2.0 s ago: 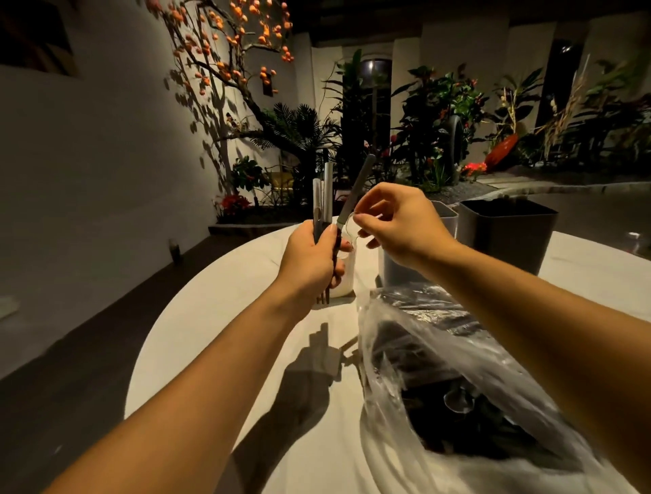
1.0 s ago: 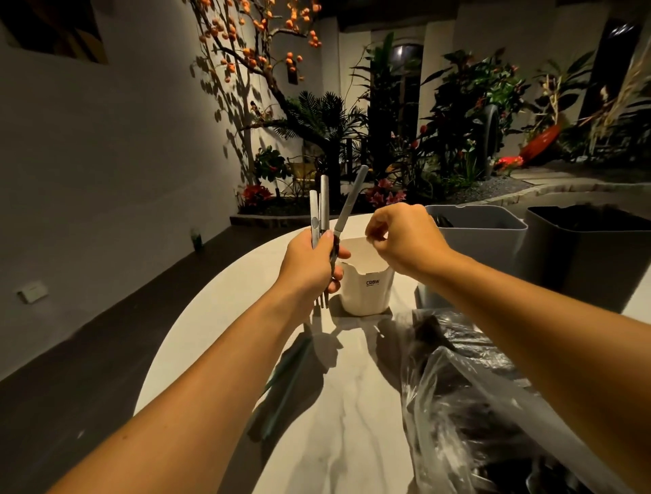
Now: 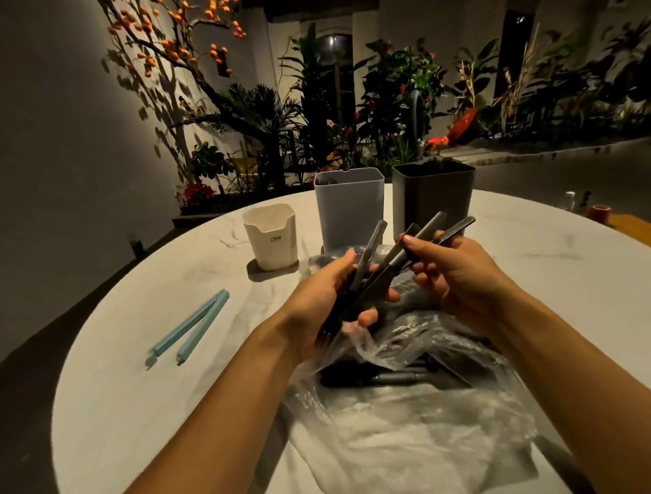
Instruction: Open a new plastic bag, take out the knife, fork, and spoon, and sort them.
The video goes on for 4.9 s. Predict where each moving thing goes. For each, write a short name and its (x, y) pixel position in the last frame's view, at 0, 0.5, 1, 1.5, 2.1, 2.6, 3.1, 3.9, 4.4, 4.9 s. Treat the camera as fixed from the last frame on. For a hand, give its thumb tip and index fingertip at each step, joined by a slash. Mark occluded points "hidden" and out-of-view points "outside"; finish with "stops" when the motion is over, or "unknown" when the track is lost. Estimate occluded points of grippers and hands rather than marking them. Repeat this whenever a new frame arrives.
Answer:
bunch of black plastic forks: (356, 285) (369, 288) (357, 289) (348, 286) (341, 281) (317, 275) (321, 273) (349, 272) (312, 259) (330, 249)
black plastic knives: (397, 260) (406, 266) (416, 251) (413, 257) (415, 255) (414, 251) (438, 234) (397, 260) (390, 246) (364, 291)
left hand: (355, 249)/(389, 276) (386, 276)/(401, 287) (358, 256)/(388, 283) (349, 248)/(391, 277) (349, 261)/(382, 267) (314, 231)/(366, 257) (328, 254)/(365, 254) (366, 262)/(399, 262) (350, 241)/(359, 250) (365, 243)/(371, 253)
right hand: (405, 242)/(399, 246) (401, 242)/(390, 244) (436, 218)/(417, 221) (431, 223)/(426, 226) (434, 227)/(426, 228) (433, 223)/(425, 226) (469, 203)/(457, 209) (412, 226)/(400, 233) (416, 236)/(411, 238) (364, 287)/(363, 281)

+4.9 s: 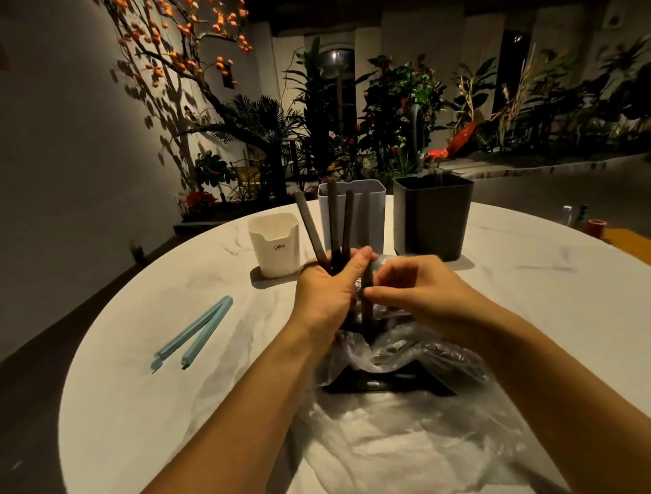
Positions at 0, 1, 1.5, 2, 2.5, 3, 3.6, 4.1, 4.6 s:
bunch of black plastic forks: (334, 255) (410, 97) (411, 134) (397, 150) (391, 162) (365, 171) (359, 116) (354, 165) (340, 185)
black plastic knives: (367, 295) (444, 117) (442, 132) (439, 165) hidden hidden hidden hidden hidden
left hand: (368, 250)/(373, 259) (434, 103)/(440, 105) (428, 141)/(432, 147) (413, 163)/(410, 162) (390, 178)/(382, 176) (361, 144)/(374, 157) (369, 100)/(378, 101) (347, 163)/(344, 157) (316, 177)/(335, 167)
right hand: (366, 292)/(365, 286) (447, 81)/(440, 74) (439, 127)/(434, 125) (456, 100)/(447, 76) (401, 170)/(407, 177) (366, 193)/(364, 204) (362, 88)/(350, 72) (350, 155)/(343, 152) (374, 173)/(358, 166)

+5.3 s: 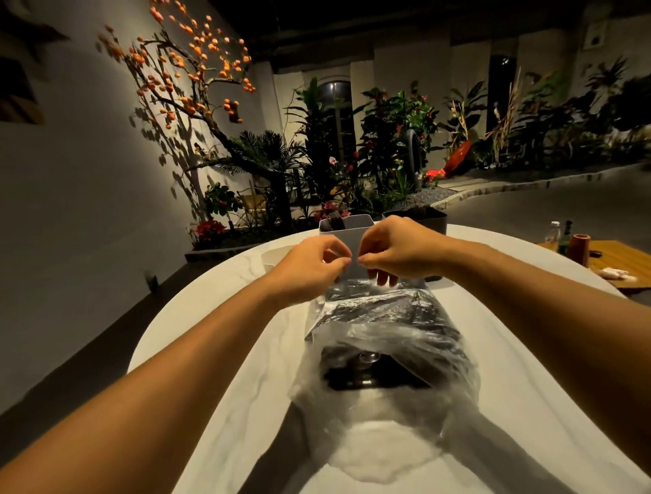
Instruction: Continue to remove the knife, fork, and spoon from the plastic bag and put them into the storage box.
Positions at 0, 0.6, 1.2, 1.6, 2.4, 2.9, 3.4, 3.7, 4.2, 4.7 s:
clear plastic bag of cutlery: (387, 367) (381, 343) (378, 332) (381, 340) (379, 350) (384, 358) (384, 363) (385, 363) (379, 359) (383, 362)
left hand: (349, 257)/(353, 255) (330, 316)/(328, 297) (373, 376)/(352, 287) (344, 335)/(358, 313) (345, 350)/(359, 336) (355, 347)/(363, 311) (372, 333)/(365, 311) (365, 333)/(359, 319) stops
right hand: (359, 260)/(360, 265) (416, 349)/(404, 336) (408, 364)/(375, 317) (397, 366)/(356, 328) (375, 357)/(356, 340) (373, 340)/(355, 326) (362, 353)/(343, 322) (343, 335)/(338, 324) (384, 316)/(364, 315) (367, 351)/(354, 322)

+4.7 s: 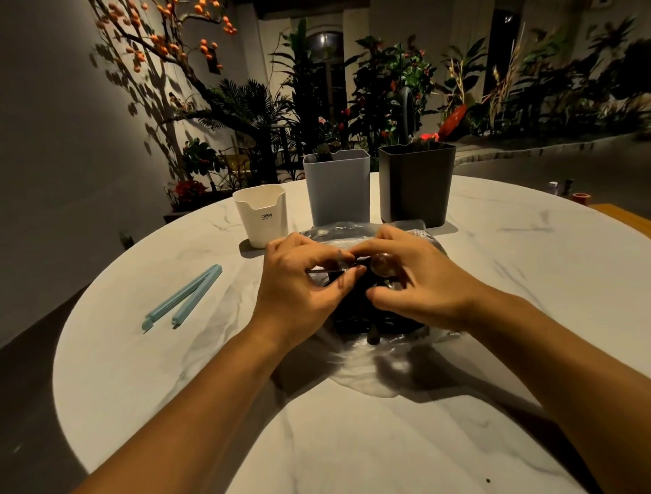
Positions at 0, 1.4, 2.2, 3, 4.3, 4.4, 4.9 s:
clear plastic bag of cutlery: (376, 308) (376, 305) (385, 298) (378, 298) stops
bunch of black plastic cutlery: hidden (411, 225) (419, 216) (418, 181) (346, 128) (326, 121) (305, 196)
clear plastic spoons: (381, 265) hidden (399, 203) (414, 157) (504, 59) (461, 78) (417, 131)
left hand: (359, 267)/(352, 253) (363, 288)/(353, 234) (415, 270)/(388, 226) (415, 215)/(411, 208) (362, 102)/(361, 149) (336, 85)/(342, 130) (337, 155)/(348, 189)
right hand: (360, 287)/(343, 257) (378, 221)/(372, 226) (402, 179)/(396, 197) (428, 120)/(412, 154) (500, 46)/(472, 68) (445, 76)/(426, 98) (328, 181)/(329, 203)

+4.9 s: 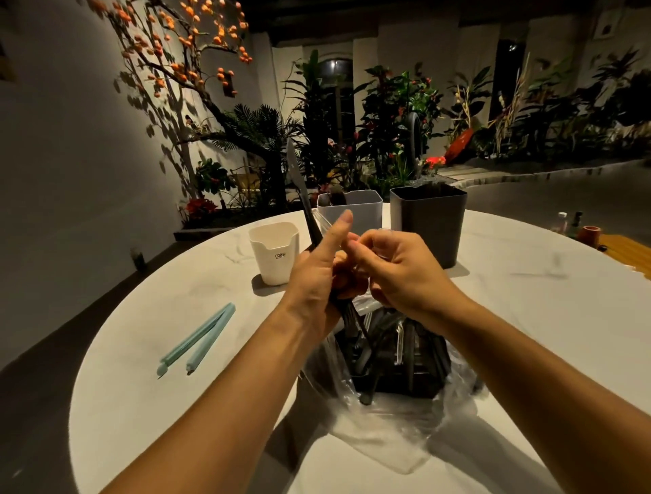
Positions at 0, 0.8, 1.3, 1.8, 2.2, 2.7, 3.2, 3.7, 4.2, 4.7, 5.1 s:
bunch of black plastic cutlery: (323, 255) (312, 268) (317, 272) (322, 261) (332, 266) (320, 273) (342, 273) (346, 275) (355, 284) (350, 289) (345, 269)
clear plastic spoons: (433, 198) (379, 253) (374, 308) (383, 262) (397, 250) (425, 247) (405, 248) (394, 250) (414, 252) (401, 259) (387, 260)
black plastic knife: (308, 214) (291, 232) (298, 235) (300, 223) (316, 225) (292, 232) (336, 226) (340, 228) (347, 246) (339, 255) (342, 240)
left hand: (355, 219)/(365, 248) (319, 239)/(340, 253) (331, 247)/(343, 265) (355, 248)/(384, 262) (359, 257)/(379, 280) (352, 263)/(358, 259) (366, 266)/(382, 278) (368, 271)/(383, 274) (349, 251)/(392, 286) (352, 259)/(391, 282) (360, 255)/(375, 272)
right hand: (346, 243)/(346, 264) (360, 255)/(359, 277) (353, 331)/(354, 331) (344, 285)/(353, 255) (408, 222)/(354, 246) (394, 259)/(410, 275) (436, 216)/(381, 259) (388, 250)/(375, 253) (417, 239)/(401, 230) (395, 248)/(374, 257) (383, 254)/(366, 250)

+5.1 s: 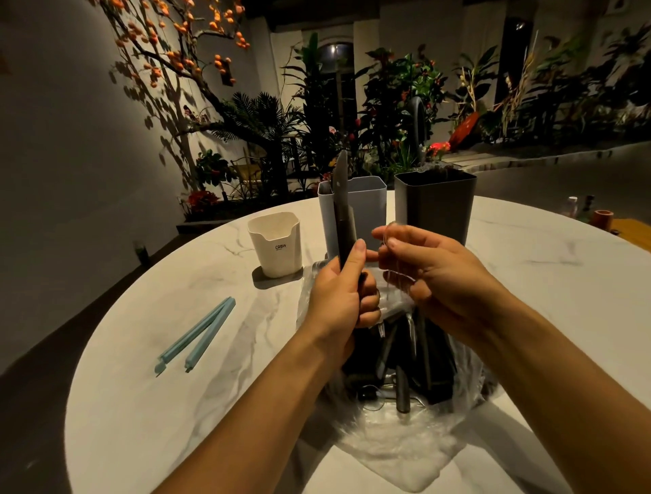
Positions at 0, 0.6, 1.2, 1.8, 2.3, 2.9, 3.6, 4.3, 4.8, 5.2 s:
bunch of black plastic cutlery: (348, 260) (320, 241) (241, 192) (235, 196) (238, 205) (344, 233) (365, 264) (345, 259) (339, 251) (338, 250)
clear plastic spoons: (393, 250) (354, 223) (279, 188) (268, 197) hidden hidden hidden hidden hidden hidden
black plastic knife: (344, 229) (322, 190) (238, 153) (237, 170) (235, 176) (349, 198) (405, 235) (419, 246) (387, 267) (424, 265)
black plastic knife: hidden hidden hidden hidden hidden hidden (378, 259) (361, 274) (365, 271) (391, 255)
left hand: (364, 244)/(380, 263) (352, 235)/(357, 248) (279, 194)/(277, 193) (250, 193)/(259, 195) (247, 180)/(266, 204) (347, 200)/(373, 230) (376, 245)/(398, 262) (347, 238)/(377, 244) (346, 240)/(379, 243) (346, 237)/(383, 239)
right hand: (389, 243)/(370, 239) (349, 208)/(338, 207) (275, 183)/(276, 181) (264, 188)/(265, 185) (270, 186)/(267, 190) (354, 188)/(342, 212) (407, 226)/(394, 220) (409, 220)/(398, 235) (358, 283)/(358, 280) (380, 247)/(377, 268)

